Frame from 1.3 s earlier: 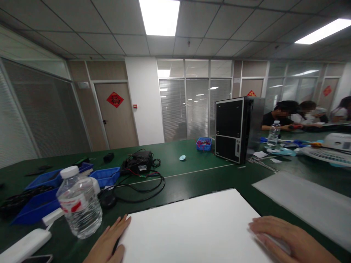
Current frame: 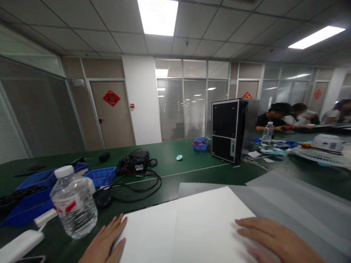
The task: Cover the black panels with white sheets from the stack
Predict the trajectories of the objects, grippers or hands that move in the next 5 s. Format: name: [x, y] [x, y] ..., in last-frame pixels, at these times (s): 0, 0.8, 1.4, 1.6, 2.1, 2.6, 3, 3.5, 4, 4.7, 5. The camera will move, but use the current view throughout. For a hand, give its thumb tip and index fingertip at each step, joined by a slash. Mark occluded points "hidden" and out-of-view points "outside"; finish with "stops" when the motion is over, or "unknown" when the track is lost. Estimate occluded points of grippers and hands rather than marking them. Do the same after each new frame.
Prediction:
translucent film sheet: [258, 219] [219, 229] [200, 234] [199, 237] [195, 242] [193, 243] [194, 244] [194, 244] [194, 244] hidden hidden
translucent film sheet: [307, 194] [307, 194] [307, 194] [307, 194] [307, 194] [307, 194] [307, 194] [308, 208] [303, 206] [239, 230] [221, 236]
right hand: [252, 253]/[237, 233] [251, 233]/[245, 223] outside/[239, 253] outside/[240, 251] [253, 258]/[240, 250] [255, 260]/[238, 248] [253, 240]/[238, 225] [279, 214]/[270, 205] [276, 204]/[267, 191] [255, 227]/[244, 217] [251, 245]/[238, 230]

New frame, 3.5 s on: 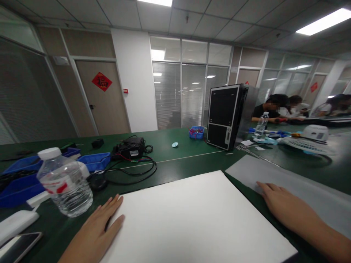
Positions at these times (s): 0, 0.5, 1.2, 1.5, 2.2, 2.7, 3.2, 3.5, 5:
opaque white sheet: [186, 219] [186, 219] [186, 219] [186, 219] [186, 219] [186, 219] [186, 219] [185, 218] [193, 209]
translucent film sheet: [293, 187] [290, 185] [230, 207] [213, 212] [188, 217] [185, 218] [185, 218] [185, 218] [193, 209]
left hand: [120, 215]/[121, 198] [120, 216]/[120, 198] [122, 215]/[122, 198] [121, 215]/[121, 199] [117, 214]/[120, 198] [115, 214]/[118, 199] [117, 213]/[120, 199] [118, 214]/[117, 198] [124, 207]/[134, 206]
right hand: [264, 193]/[258, 186] [264, 185]/[256, 173] [244, 204]/[233, 196] [239, 218]/[227, 207] [238, 217]/[229, 213] [240, 222]/[228, 215] [240, 219]/[229, 213] [240, 201]/[241, 186] [266, 183]/[255, 184]

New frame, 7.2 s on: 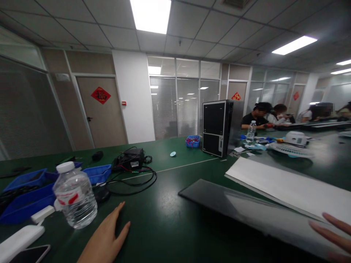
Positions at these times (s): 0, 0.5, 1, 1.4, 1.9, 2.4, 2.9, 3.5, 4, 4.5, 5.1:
black flat panel: hidden [198, 231] [188, 215] [188, 215] [188, 215] hidden hidden hidden hidden hidden hidden
translucent film sheet: hidden hidden hidden hidden hidden [276, 183] [282, 185] [244, 197] [230, 216] [212, 218] [189, 218]
translucent film sheet: [293, 186] [293, 186] [293, 186] [261, 188] [206, 210] [187, 210] [159, 212] [159, 212] [159, 212] [159, 212] hidden
left hand: [127, 220]/[122, 203] [123, 218]/[130, 213] [127, 223]/[135, 216] [124, 219]/[131, 214] [125, 218]/[128, 209] [123, 223]/[129, 209] [123, 220]/[128, 210] [122, 221]/[128, 210] [123, 221]/[129, 210] [123, 221]/[130, 211] [127, 220]/[127, 207]

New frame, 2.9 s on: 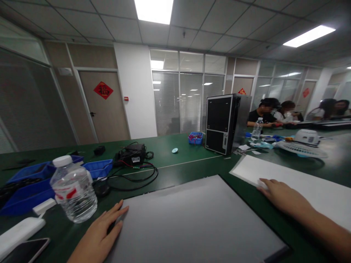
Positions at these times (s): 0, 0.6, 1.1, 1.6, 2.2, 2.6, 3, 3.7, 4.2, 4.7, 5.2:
opaque white sheet: [299, 186] [299, 186] [299, 186] [299, 186] [299, 186] [299, 186] [299, 186] [283, 186] [202, 216] [183, 221] [182, 221]
translucent film sheet: [296, 187] [256, 201] [237, 220] [216, 221] [191, 220] [186, 220] [189, 221] [189, 221] [189, 221] hidden hidden
right hand: [260, 187]/[260, 182] [231, 214]/[227, 213] [232, 207]/[226, 203] [231, 206]/[232, 212] [227, 215]/[222, 217] [224, 231]/[214, 222] [246, 188]/[239, 178] [247, 189]/[246, 188] [232, 205]/[230, 206] [226, 224]/[221, 225] [226, 229]/[217, 224]

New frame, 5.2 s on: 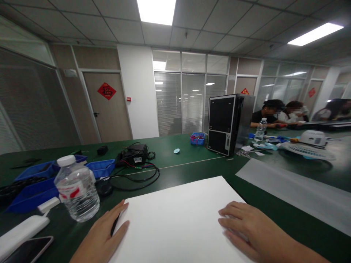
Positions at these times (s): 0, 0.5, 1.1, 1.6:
translucent film sheet: [299, 191] [299, 191] [306, 197] [237, 218]
right hand: [229, 232]/[220, 227] [239, 201]/[231, 194] [258, 186]/[259, 191] [236, 208]/[230, 206]

